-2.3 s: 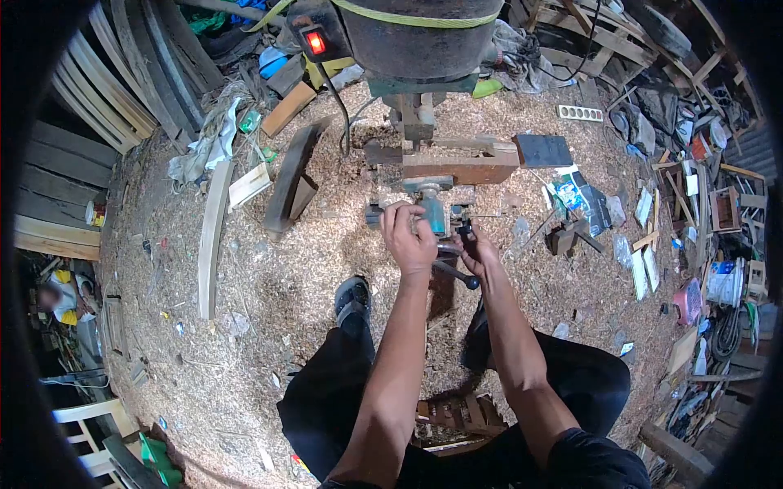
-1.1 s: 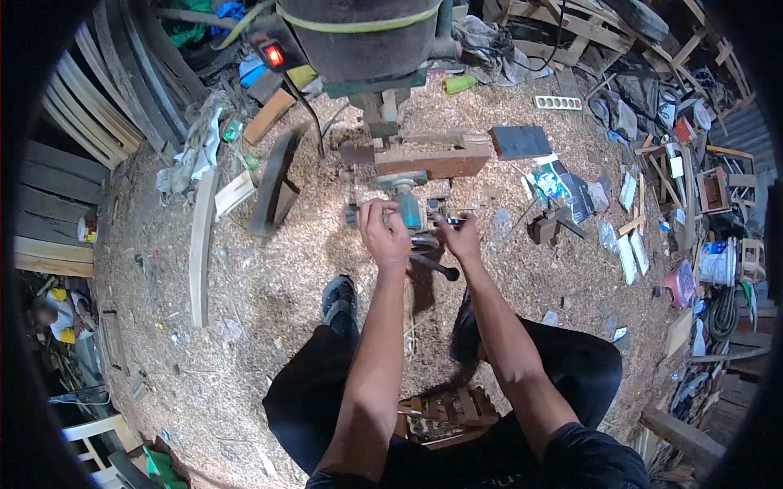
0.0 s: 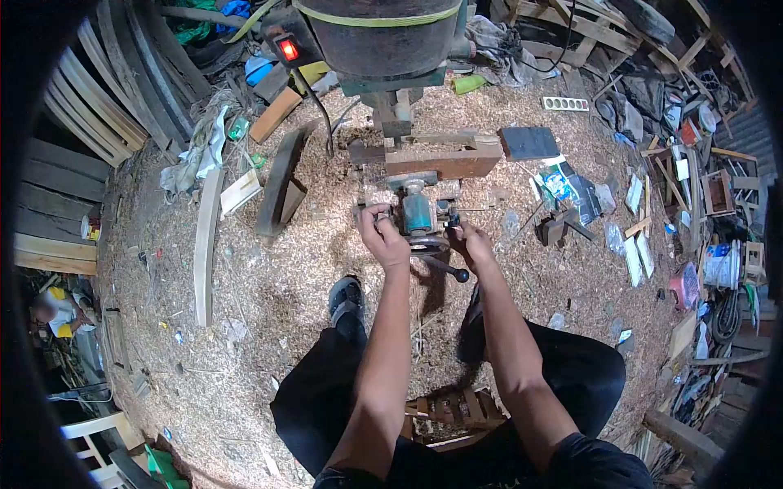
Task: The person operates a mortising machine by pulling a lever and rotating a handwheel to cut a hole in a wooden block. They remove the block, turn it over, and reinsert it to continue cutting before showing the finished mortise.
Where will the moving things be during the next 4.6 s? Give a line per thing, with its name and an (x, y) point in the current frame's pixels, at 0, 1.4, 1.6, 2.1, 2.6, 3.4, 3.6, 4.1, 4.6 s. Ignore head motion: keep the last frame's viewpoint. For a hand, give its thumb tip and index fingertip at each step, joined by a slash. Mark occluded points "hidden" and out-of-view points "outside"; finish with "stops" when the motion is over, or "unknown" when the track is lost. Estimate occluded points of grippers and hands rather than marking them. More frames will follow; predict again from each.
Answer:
black ball-knob lever: (448, 269) (444, 273) (443, 276) (430, 264) (445, 263) (435, 264) (430, 267) stops
left hand: (379, 218)/(384, 210) (380, 218)/(389, 215) (390, 214)/(399, 218) (393, 214)/(401, 225) (399, 216)/(407, 234) (400, 216)/(409, 230) (390, 214)/(401, 228) (403, 218)/(406, 226) (406, 213)/(407, 224)
right hand: (462, 219)/(454, 226) (430, 261)/(427, 263) (433, 260)/(427, 262) (427, 261)/(436, 266) (444, 267)/(447, 263) (429, 262)/(447, 267) (422, 263)/(444, 267) (429, 266)/(439, 276) (426, 270)/(433, 269)

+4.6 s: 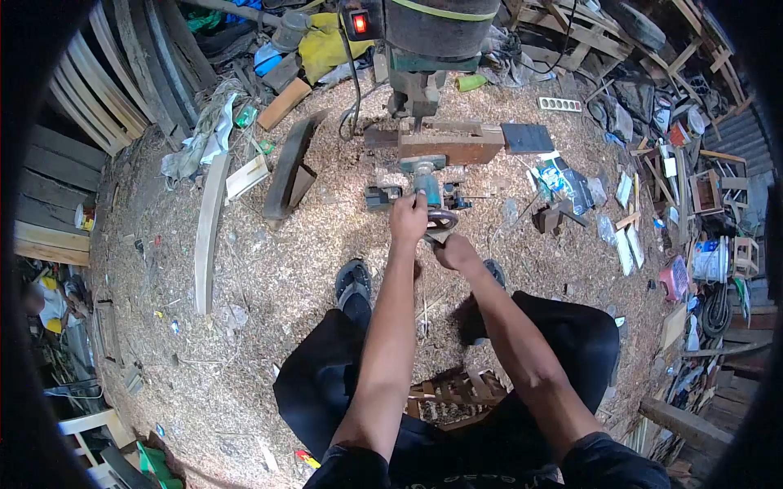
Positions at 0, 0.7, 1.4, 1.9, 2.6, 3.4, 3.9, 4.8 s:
left hand: (422, 190)/(422, 202) (422, 193)/(418, 208) (411, 198)/(413, 209) (410, 199)/(413, 208) (421, 247)/(411, 228) unknown
right hand: (437, 246)/(443, 247) (436, 239)/(435, 243) (448, 236)/(456, 239) (445, 235)/(455, 240) (458, 255)/(466, 243) outside unknown

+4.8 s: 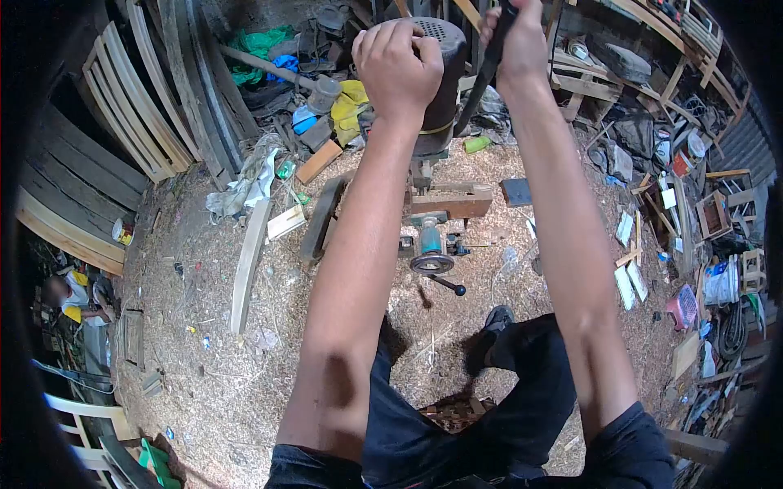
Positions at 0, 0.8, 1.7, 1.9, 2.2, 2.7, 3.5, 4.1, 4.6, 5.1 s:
long green feed lever with black grip: (487, 67) (501, 169) (499, 178) (496, 176) (501, 157) (467, 69) (465, 80) hidden hidden hidden
left hand: (420, 35)/(420, 34) (421, 51)/(421, 51) (433, 112)/(406, 62) (425, 107)/(405, 57) (424, 107)/(403, 56) (426, 102)/(394, 51) (404, 248)/(407, 248) (397, 235)/(405, 233) (407, 237)/(416, 242) (408, 236)/(417, 242)
right hand: outside/(494, 1) (543, 191)/(513, 185) (537, 209)/(515, 211) (538, 207)/(515, 208) (541, 156)/(514, 170) outside (466, 244)/(467, 243) (473, 236)/(466, 234) (469, 237)/(485, 239) (450, 252)/(460, 257)

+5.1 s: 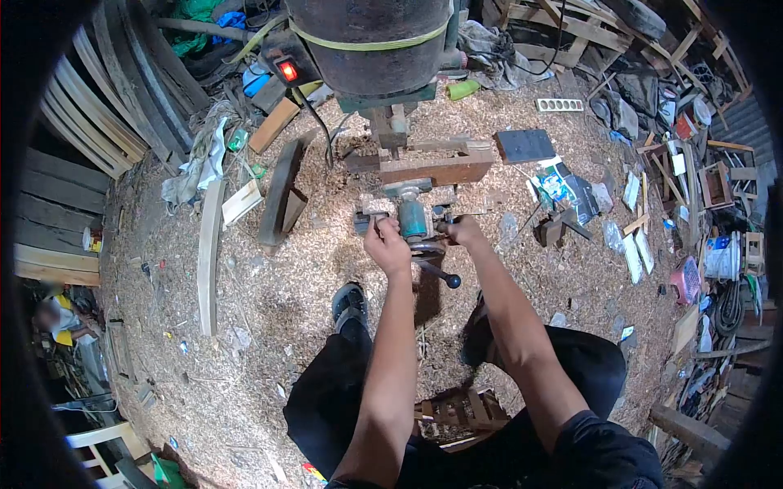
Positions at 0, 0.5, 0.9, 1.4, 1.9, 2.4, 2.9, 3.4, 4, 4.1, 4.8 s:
right hand: (437, 228)/(450, 232) (439, 224)/(446, 220) (460, 222)/(455, 227) (453, 222)/(448, 228) (463, 219)/(451, 229) (456, 218)/(449, 231) (450, 223)/(458, 234) (442, 232)/(454, 233) (444, 230)/(464, 235) (447, 232)/(462, 234) (444, 225)/(453, 224)

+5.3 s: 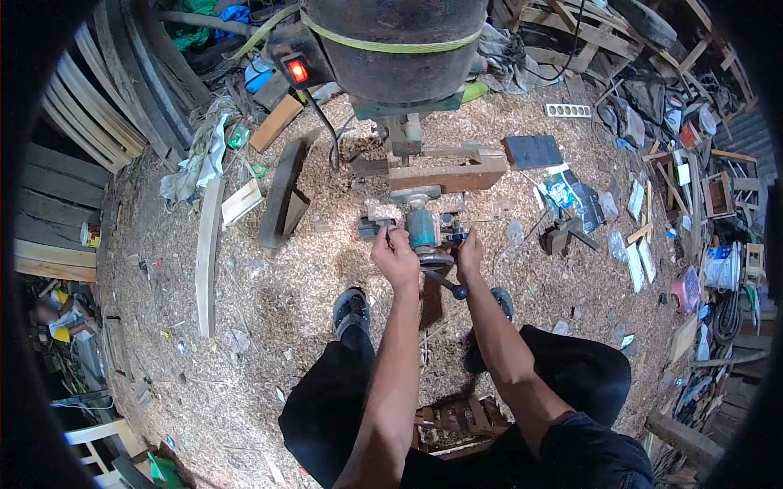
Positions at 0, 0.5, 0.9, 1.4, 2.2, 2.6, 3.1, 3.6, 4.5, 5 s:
right hand: (472, 226)/(455, 235) (472, 232)/(464, 232) (468, 238)/(467, 241) (475, 231)/(470, 238) (473, 232)/(472, 237) (467, 225)/(465, 231) (468, 229)/(453, 234) (470, 233)/(459, 234) (464, 233)/(463, 237) (477, 225)/(467, 235)

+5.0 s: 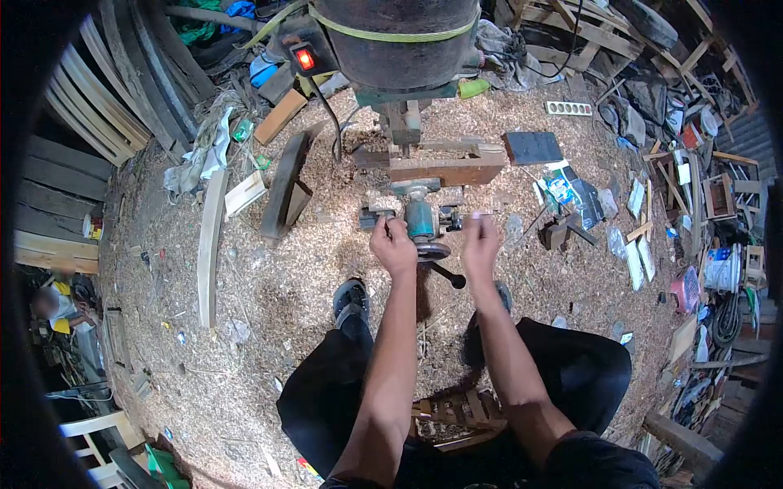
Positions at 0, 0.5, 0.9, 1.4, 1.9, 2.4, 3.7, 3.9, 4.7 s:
black ball-knob lever: (445, 274) (445, 274) (445, 274) (445, 274) (445, 274) hidden (413, 282) (407, 285) (401, 283)
round metal handwheel: (432, 251) (410, 253) (419, 272) (419, 272) (419, 272) (409, 264) (414, 256) (410, 257) (399, 252)
left hand: (392, 218)/(403, 225) (385, 229)/(399, 245) (366, 209)/(363, 203) (298, 67)/(287, 70) (305, 74)/(292, 90) (388, 235)/(402, 242) (382, 229)/(399, 241) (364, 233)/(392, 240) (380, 228)/(389, 244)
right hand: (475, 214)/(465, 225) (424, 229)/(426, 241) (433, 203)/(438, 204) (408, 76)/(421, 112) (436, 86)/(440, 119) (416, 239)/(427, 241) (402, 260)/(405, 263) (396, 264)/(392, 262) (416, 232)/(414, 239)

